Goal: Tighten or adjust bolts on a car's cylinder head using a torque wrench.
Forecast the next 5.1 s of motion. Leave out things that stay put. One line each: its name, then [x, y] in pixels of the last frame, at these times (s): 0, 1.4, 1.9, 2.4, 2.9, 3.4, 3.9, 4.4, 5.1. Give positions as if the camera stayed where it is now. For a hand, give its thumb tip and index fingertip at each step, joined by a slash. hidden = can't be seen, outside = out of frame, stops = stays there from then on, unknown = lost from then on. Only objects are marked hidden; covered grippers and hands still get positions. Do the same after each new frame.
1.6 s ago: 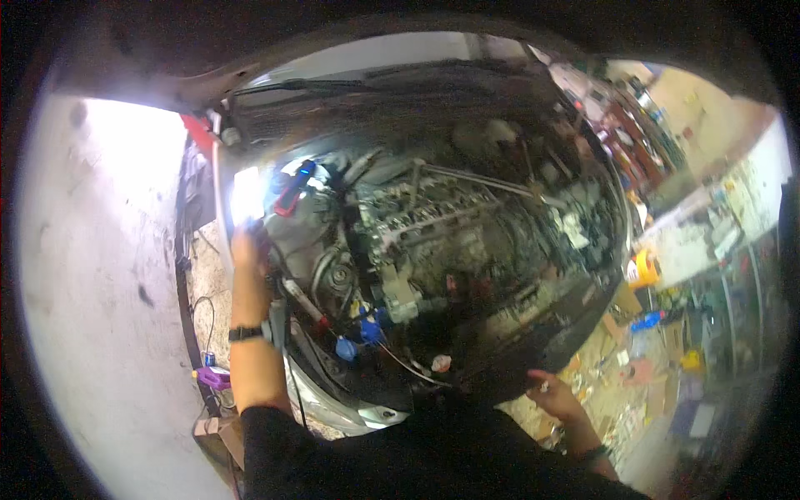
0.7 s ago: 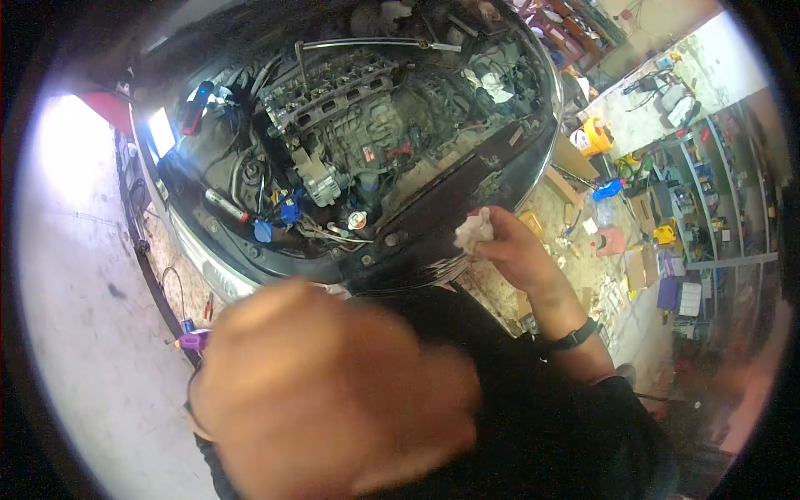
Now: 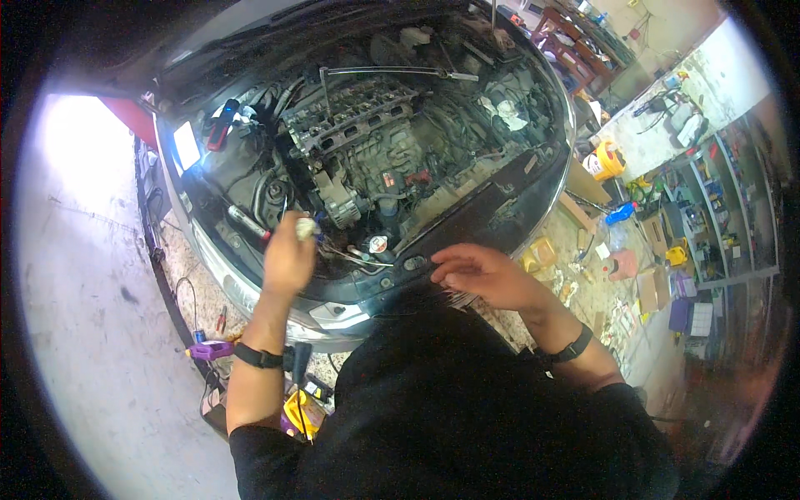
beam torque wrench with extension: [398, 70] [357, 71] [376, 58] [451, 150] [416, 154] [437, 152] [442, 156] hidden hidden
crumpled white tissue: [306, 227] [225, 236] stops
small metal socket bit: hidden hidden hidden hidden hidden hidden hidden [341, 113] [311, 114]
left hand: [307, 236]/[304, 220] [226, 240]/[216, 229] [223, 245]/[212, 234] [223, 240]/[213, 231] stops
right hand: [450, 279]/[436, 261] [370, 75]/[377, 74] [394, 66]/[403, 73] [458, 154]/[457, 167] [420, 156]/[421, 172] [438, 156]/[437, 160] [440, 157]/[443, 165] [340, 111]/[343, 106] [314, 115]/[312, 113]

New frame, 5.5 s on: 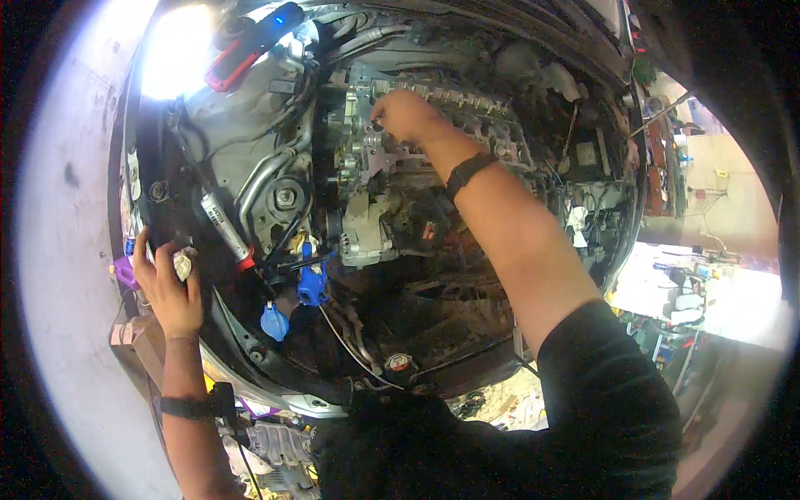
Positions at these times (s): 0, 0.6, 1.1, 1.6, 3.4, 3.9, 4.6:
beam torque wrench with extension: [516, 327] [516, 327] [516, 327] [516, 327] [516, 327] [516, 327] [586, 294]
right hand: [386, 124]/[375, 118] [384, 117]/[383, 113] [382, 121]/[380, 115] [380, 118]/[383, 113] [383, 126]/[380, 118] [498, 177]/[507, 167] [542, 256]/[540, 267]

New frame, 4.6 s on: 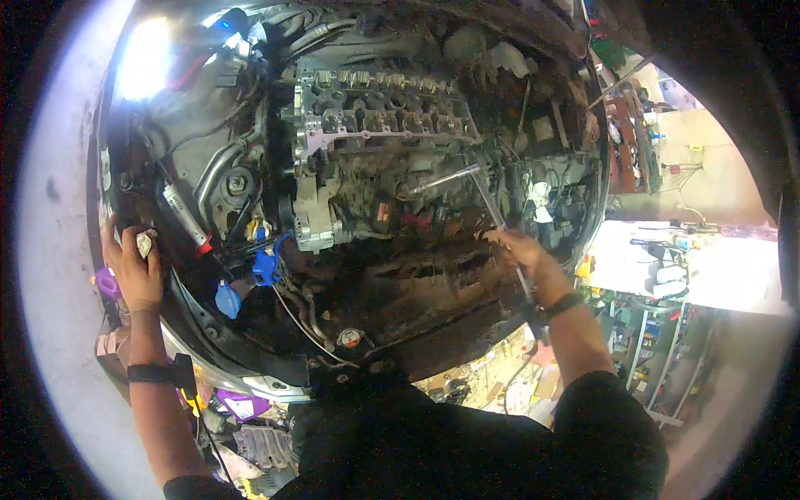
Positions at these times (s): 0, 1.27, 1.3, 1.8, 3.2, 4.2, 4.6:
beam torque wrench with extension: [500, 225] [387, 35] [387, 34] [378, 39] [465, 61] [495, 88] [485, 111]
left hand: [143, 246]/[137, 227] [144, 244]/[135, 231] [144, 243]/[135, 231] [146, 247]/[134, 230] [393, 68]/[358, 53] [391, 68]/[350, 59] [385, 68]/[352, 54]
right hand: [498, 228]/[498, 241] [416, 51]/[436, 52] [415, 52]/[436, 52] [411, 59]/[431, 56] [514, 102]/[509, 88] [528, 141]/[539, 132] [527, 162]/[538, 157]

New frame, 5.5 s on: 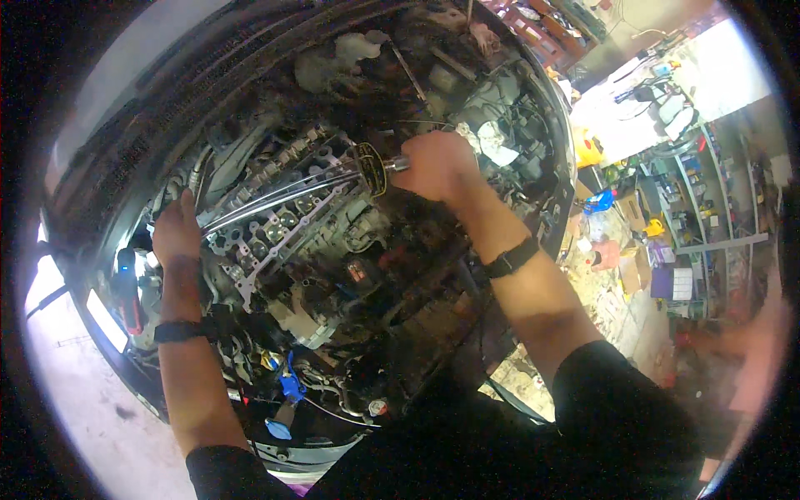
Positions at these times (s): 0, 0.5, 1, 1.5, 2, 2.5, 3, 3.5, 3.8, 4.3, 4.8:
beam torque wrench with extension: [300, 187] [309, 209] [316, 227] [298, 228] [292, 203] [291, 195] [304, 141] [427, 160] [431, 178] [422, 181] [420, 180]
small metal socket bit: hidden hidden hidden hidden [222, 273] [233, 260] [215, 241] hidden hidden hidden hidden
left hand: [186, 191]/[185, 209] [190, 192]/[185, 198] [197, 191]/[191, 188] [189, 197]/[187, 196] [191, 251]/[189, 240] [240, 261]/[232, 256] [217, 243]/[214, 241] [222, 234]/[212, 234] [212, 241]/[211, 236] [212, 236]/[213, 235] [209, 231]/[211, 227]
right hand: [403, 176]/[415, 159] [417, 214]/[433, 202] [429, 255]/[442, 239] [424, 245]/[437, 229] [401, 200]/[415, 180] [402, 173]/[404, 156] [428, 180]/[445, 166] [506, 249]/[524, 256] [508, 260]/[524, 264] [498, 259]/[513, 262] [495, 253]/[507, 254]

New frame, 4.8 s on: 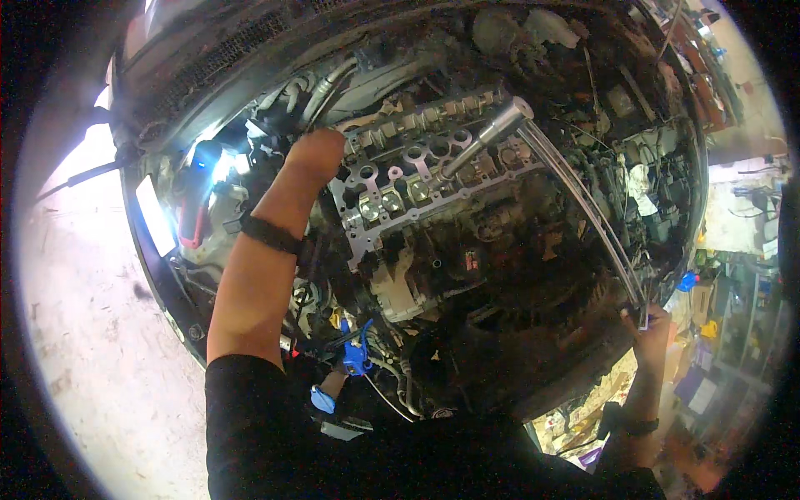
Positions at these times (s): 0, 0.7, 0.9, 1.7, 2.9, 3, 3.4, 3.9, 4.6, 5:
beam torque wrench with extension: [588, 204] [581, 204] [582, 208] [584, 213] [598, 209] [597, 210] [579, 173] [441, 59] [396, 45] [420, 38]
small metal socket bit: hidden hidden hidden [345, 173] [343, 174] [344, 173] [339, 169] [344, 157] [332, 159] [331, 156]
left hand: [328, 154]/[330, 150] [333, 153]/[326, 149] [334, 160]/[324, 157] [341, 163]/[329, 159] [337, 159]/[325, 159] [338, 156]/[325, 157] [335, 155]/[321, 157] [324, 97]/[308, 89] [310, 90]/[293, 94] [296, 89]/[291, 91]
right hand: [624, 311]/[633, 318] [621, 309]/[627, 313] [621, 313]/[625, 314] [621, 318]/[626, 320] [614, 317]/[620, 306] [617, 316]/[621, 308] [624, 269]/[636, 266] [550, 67]/[562, 53] [509, 24]/[510, 15] [536, 30]/[539, 17]

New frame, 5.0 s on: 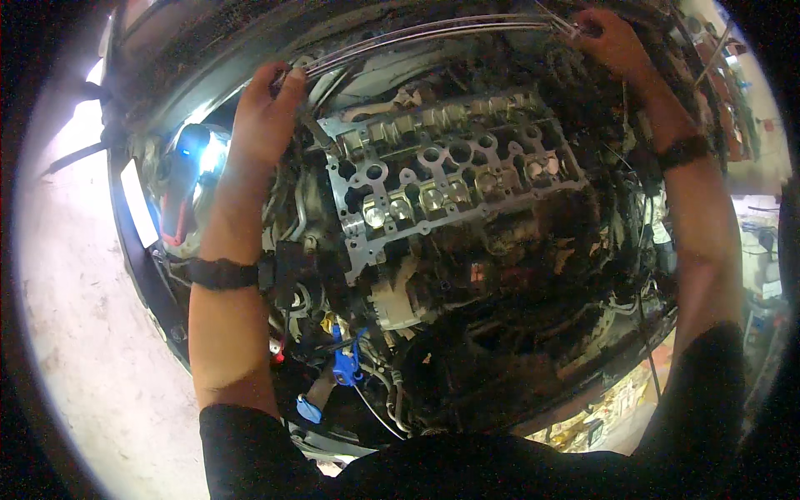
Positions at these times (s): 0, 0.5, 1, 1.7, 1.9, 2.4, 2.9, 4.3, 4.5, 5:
beam torque wrench with extension: [450, 26] [474, 140] [469, 202] [435, 253] [418, 267] [377, 316] [351, 326] [398, 260] [415, 218] [450, 163]
left hand: [297, 73]/[293, 74] [307, 80]/[310, 83] [304, 73]/[309, 89] [291, 81]/[291, 72] [274, 76]/[283, 77] [282, 88]/[286, 94] [295, 89]/[304, 87] outside outside unknown
right hand: [578, 36]/[582, 22] [610, 243]/[599, 207] [581, 337]/[563, 318] [507, 398]/[505, 396] [497, 412]/[489, 407] [404, 447]/[408, 434] [333, 448]/[344, 442] [477, 346]/[503, 313] [499, 314]/[536, 274] [528, 260]/[555, 230]

